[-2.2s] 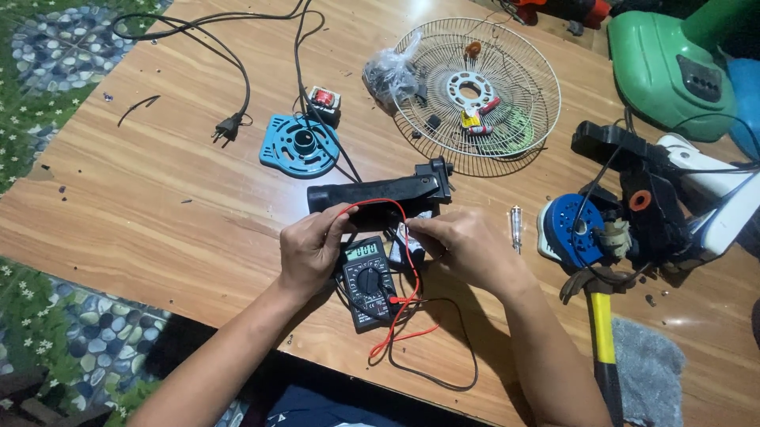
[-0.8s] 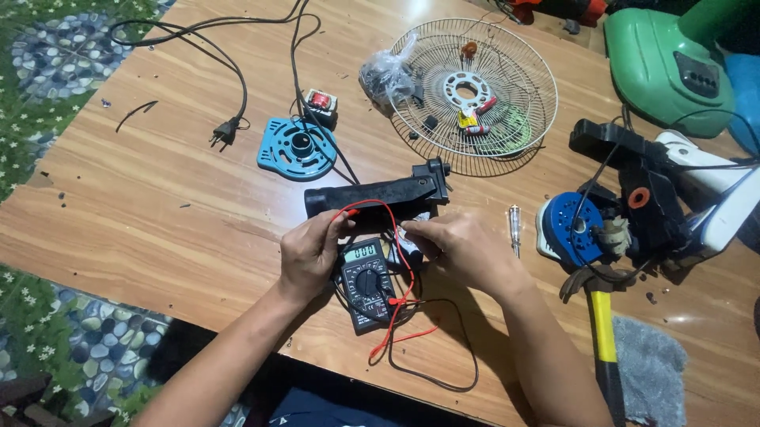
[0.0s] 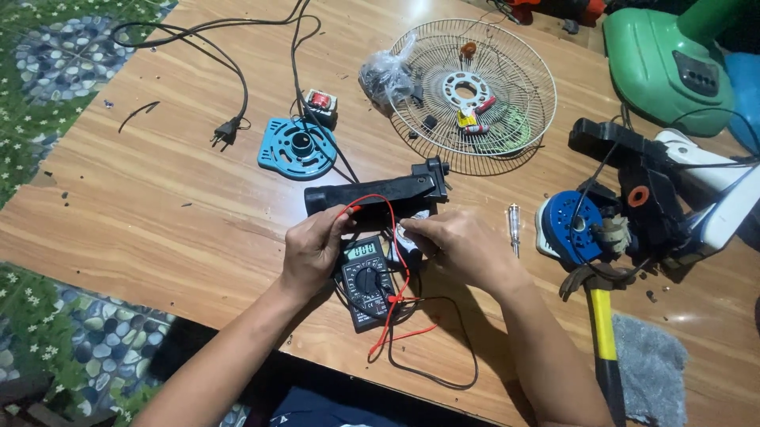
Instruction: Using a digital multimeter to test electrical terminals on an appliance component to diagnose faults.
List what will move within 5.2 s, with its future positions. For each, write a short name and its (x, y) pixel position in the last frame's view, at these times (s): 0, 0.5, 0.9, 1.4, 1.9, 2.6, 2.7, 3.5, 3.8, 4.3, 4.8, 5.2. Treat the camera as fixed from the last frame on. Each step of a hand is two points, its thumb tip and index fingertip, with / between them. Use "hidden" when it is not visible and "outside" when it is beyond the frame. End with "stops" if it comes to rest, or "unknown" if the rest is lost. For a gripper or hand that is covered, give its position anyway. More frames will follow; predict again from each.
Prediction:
black multimeter test probe: (407, 228) (406, 226) (407, 226) (406, 225) (406, 225) (407, 225) (407, 225) (411, 213) (407, 215) stops
right hand: (422, 237)/(408, 232) (424, 237)/(407, 232) (422, 235)/(411, 234) (420, 234)/(409, 231) (421, 237)/(407, 230) (422, 235)/(407, 231) (422, 235)/(407, 231) (433, 225)/(416, 220) (423, 225)/(409, 220) (426, 220)/(411, 214) (420, 219)/(405, 214) (419, 220)/(406, 216)

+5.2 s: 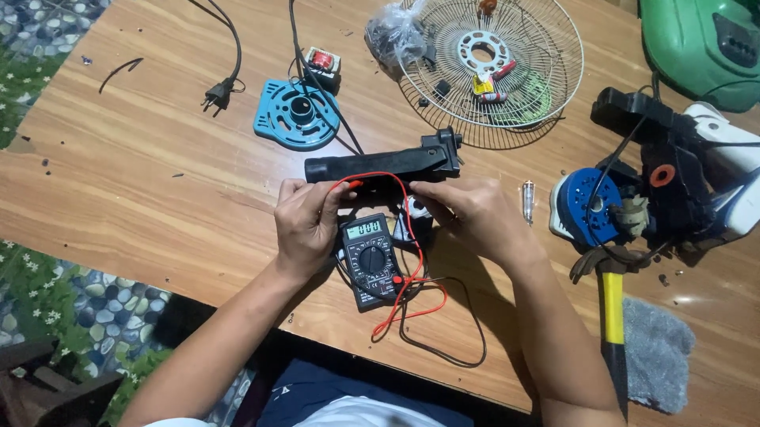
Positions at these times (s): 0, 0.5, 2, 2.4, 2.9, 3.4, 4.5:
left hand: (339, 189)/(351, 191) (339, 189)/(351, 191) (340, 188)/(352, 190) (340, 188)/(351, 191) (340, 188)/(351, 190) (337, 189)/(347, 191) (350, 200)/(353, 190)

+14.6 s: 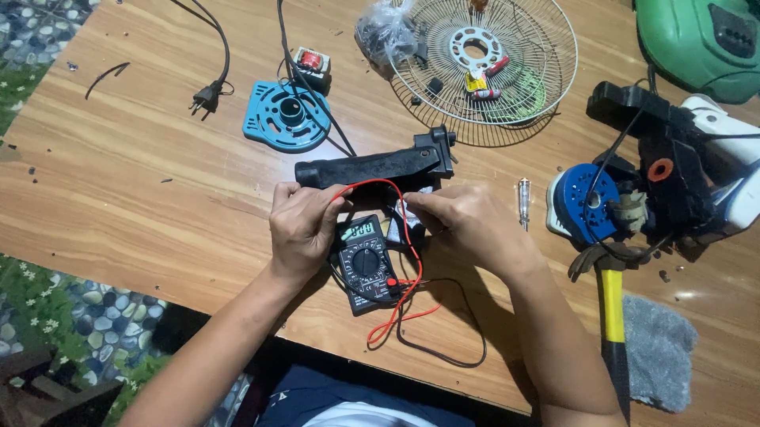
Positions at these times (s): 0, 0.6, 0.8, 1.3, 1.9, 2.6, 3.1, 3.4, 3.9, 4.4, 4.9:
black multimeter test probe: (410, 200) (410, 200) (410, 199) (410, 200) (409, 201) (415, 186) (410, 185) (405, 184) (404, 196) (404, 198) (405, 203)
right hand: (425, 207)/(410, 205) (426, 208)/(410, 206) (426, 208)/(409, 205) (424, 208)/(409, 205) (425, 209)/(409, 208) (436, 199)/(425, 194) (431, 196)/(419, 191) (427, 196)/(414, 193) (424, 207)/(407, 197) (417, 203)/(403, 198) (416, 207)/(404, 208)

